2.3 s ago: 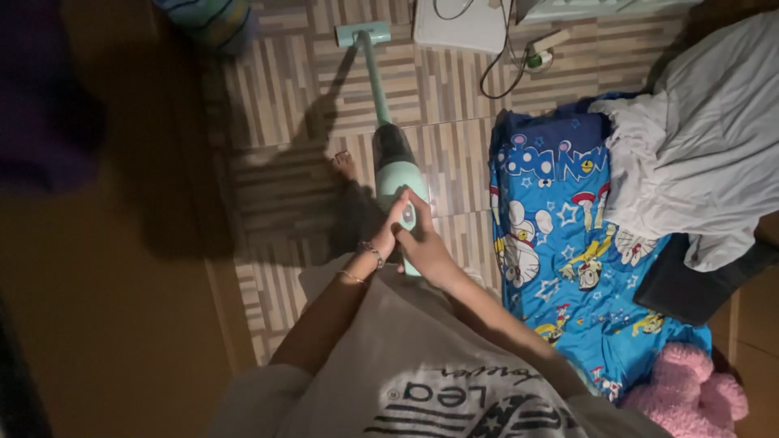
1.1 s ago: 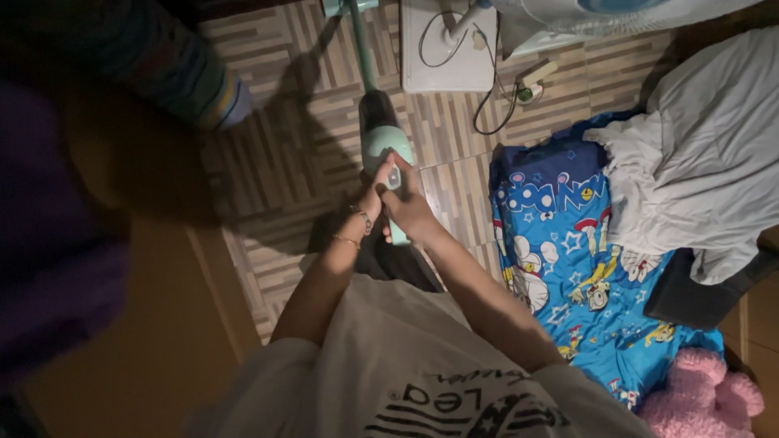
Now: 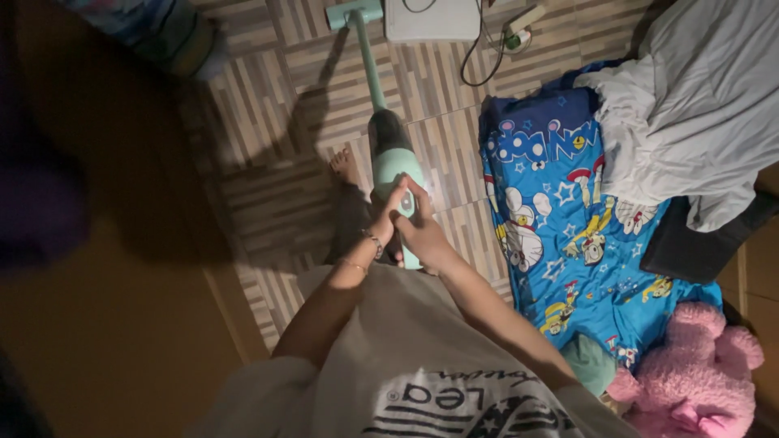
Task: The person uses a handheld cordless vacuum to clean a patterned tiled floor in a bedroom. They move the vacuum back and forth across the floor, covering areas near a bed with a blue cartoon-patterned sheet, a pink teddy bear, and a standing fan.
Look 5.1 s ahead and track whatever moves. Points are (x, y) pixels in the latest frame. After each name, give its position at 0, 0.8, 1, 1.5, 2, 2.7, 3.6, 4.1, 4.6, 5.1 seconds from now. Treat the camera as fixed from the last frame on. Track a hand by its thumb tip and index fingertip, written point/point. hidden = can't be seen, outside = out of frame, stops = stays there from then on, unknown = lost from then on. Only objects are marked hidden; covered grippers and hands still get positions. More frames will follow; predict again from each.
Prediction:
mint green stick vacuum cleaner: (388, 136) (383, 94) (385, 106) (376, 144) (374, 139) (365, 117) (369, 171) (361, 178) (353, 162) (344, 156)
left hand: (412, 176)/(403, 181) (409, 135)/(380, 150) (413, 149)/(395, 154) (419, 186)/(396, 186) (399, 178)/(400, 180) (397, 142)/(387, 148) (413, 200)/(404, 198) (399, 198)/(396, 194) (379, 200)/(368, 189) (368, 183)/(372, 177)
right hand: (389, 205)/(401, 172) (385, 171)/(399, 136) (388, 186)/(402, 150) (392, 222)/(396, 185) (390, 216)/(393, 179) (382, 200)/(385, 165) (391, 242)/(391, 202) (386, 252)/(386, 211) (375, 242)/(378, 198) (357, 241)/(365, 202)

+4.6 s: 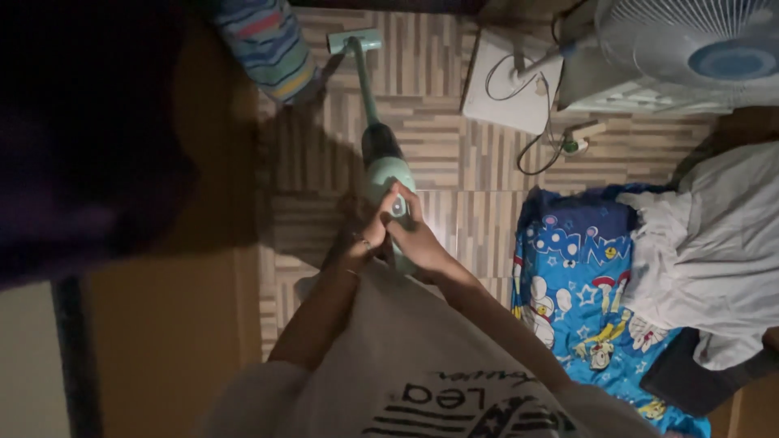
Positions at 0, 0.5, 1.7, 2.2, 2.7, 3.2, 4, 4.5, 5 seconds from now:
mint green stick vacuum cleaner: (381, 146) (375, 140) (381, 173) (382, 204) (387, 211) (378, 178) (376, 183) (375, 227) (356, 203)
left hand: (392, 191)/(384, 184) (387, 175)/(391, 176) (407, 207)/(405, 215) (414, 232)/(401, 245) (423, 241)/(403, 253) (413, 206)/(395, 220) (406, 219)/(393, 228) (405, 260)/(392, 267) (375, 237)/(384, 262)
right hand: (378, 215)/(393, 181) (362, 208)/(380, 181) (380, 238)/(391, 209) (380, 272)/(394, 239) (394, 278)/(403, 243) (385, 243)/(394, 215) (381, 254)/(391, 222) (381, 306)/(388, 265) (366, 275)/(373, 241)

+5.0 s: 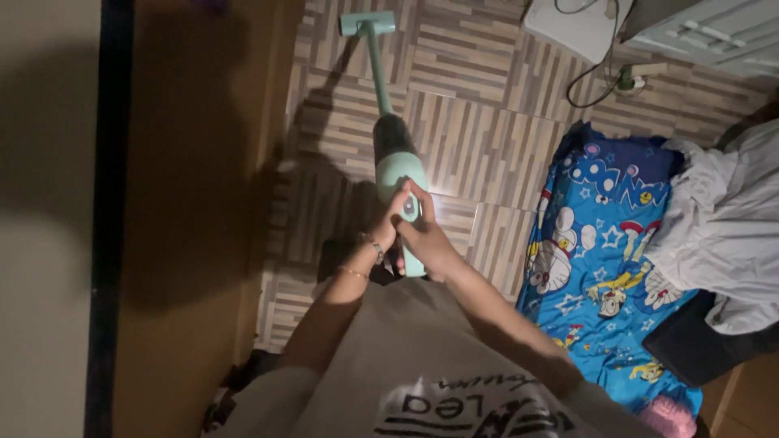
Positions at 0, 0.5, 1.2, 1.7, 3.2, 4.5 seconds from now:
mint green stick vacuum cleaner: (393, 141) (383, 105) (383, 173) (371, 137) (471, 191) (497, 135)
left hand: (408, 181)/(411, 210) (417, 140)/(407, 152) (411, 197)/(404, 213) (400, 167)/(394, 181) (510, 237)/(464, 236) (499, 183)/(474, 193)
right hand: (393, 218)/(405, 185) (387, 178)/(398, 142) (382, 252)/(394, 214) (364, 209)/(381, 170) (450, 261)/(474, 232) (458, 201)/(483, 177)

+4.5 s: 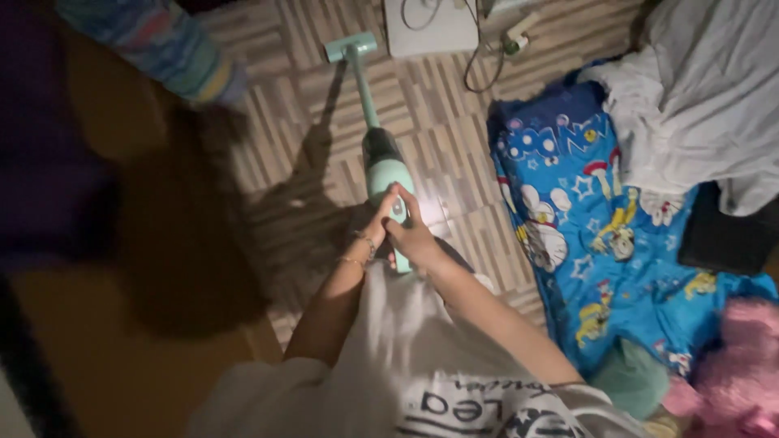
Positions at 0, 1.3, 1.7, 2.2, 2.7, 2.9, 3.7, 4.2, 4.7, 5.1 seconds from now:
mint green stick vacuum cleaner: (381, 151) (400, 157) (428, 172) (464, 201) (448, 182) (443, 163) (461, 169) (481, 155) (485, 143) (466, 150)
left hand: (405, 187)/(401, 204) (424, 188)/(424, 212) (471, 207)/(440, 225) (502, 244)/(457, 251) (477, 223)/(433, 230) (470, 207)/(425, 209) (488, 214)/(479, 227) (520, 185)/(489, 211) (514, 171)/(500, 194) (472, 181)/(490, 201)
right hand: (385, 222)/(395, 189) (415, 221)/(424, 190) (440, 241)/(449, 212) (473, 265)/(486, 244) (449, 247)/(464, 226) (441, 229)/(458, 208) (455, 242)/(469, 206) (505, 222)/(503, 184) (521, 205)/(508, 171) (485, 221)/(484, 183)

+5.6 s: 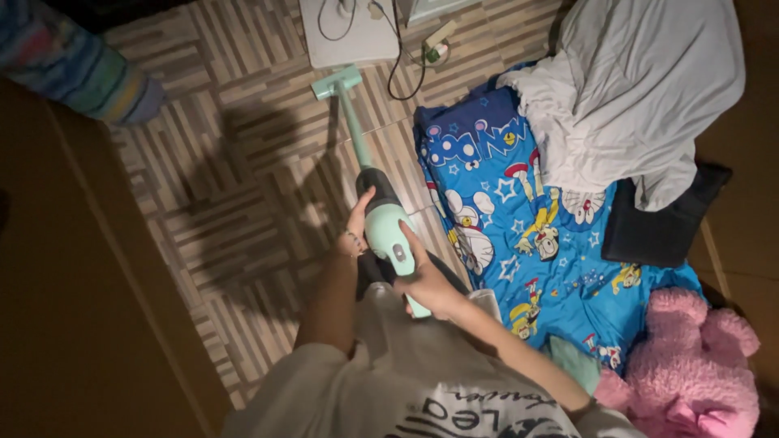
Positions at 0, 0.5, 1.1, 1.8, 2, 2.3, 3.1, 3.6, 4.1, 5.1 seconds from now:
mint green stick vacuum cleaner: (377, 192) (379, 193) (375, 213) (391, 240) (395, 261) (391, 260) (358, 203) (399, 245) (452, 273) (428, 259)
left hand: (383, 183)/(385, 197) (379, 185)/(391, 207) (371, 207)/(383, 223) (396, 209)/(380, 231) (408, 246)/(399, 266) (399, 250)/(398, 268) (367, 191)/(355, 212) (406, 220)/(384, 242) (473, 261)/(454, 277) (421, 261)/(435, 276)
right hand: (394, 288)/(401, 225) (381, 287)/(389, 223) (380, 304)/(399, 246) (401, 342)/(418, 281) (414, 361)/(429, 291) (409, 362)/(423, 295) (370, 286)/(387, 230) (409, 339)/(426, 286) (448, 373)/(480, 320) (442, 366)/(453, 302)

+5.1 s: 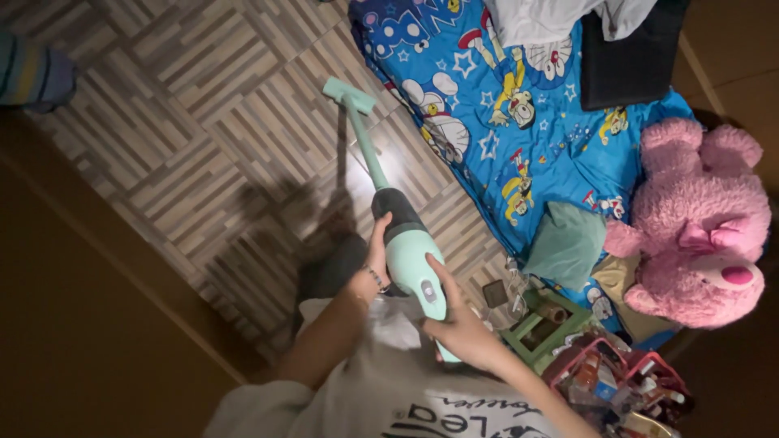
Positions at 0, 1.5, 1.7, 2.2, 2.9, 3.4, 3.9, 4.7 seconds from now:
mint green stick vacuum cleaner: (394, 214) (353, 146) (354, 143) (353, 146) (350, 193) (344, 226) (349, 255) (294, 232)
left hand: (391, 214)/(411, 226) (340, 147)/(363, 156) (353, 141)/(370, 149) (357, 144)/(371, 152) (352, 181)/(370, 189) (346, 212)/(359, 218) (347, 245)/(375, 246) (287, 218)/(310, 226)
right hand: (425, 325)/(426, 257) (394, 236)/(375, 170) (397, 240)/(378, 172) (391, 245)/(378, 173) (399, 285)/(382, 221) (398, 310)/(379, 250) (403, 340)/(384, 277) (344, 307)/(330, 251)

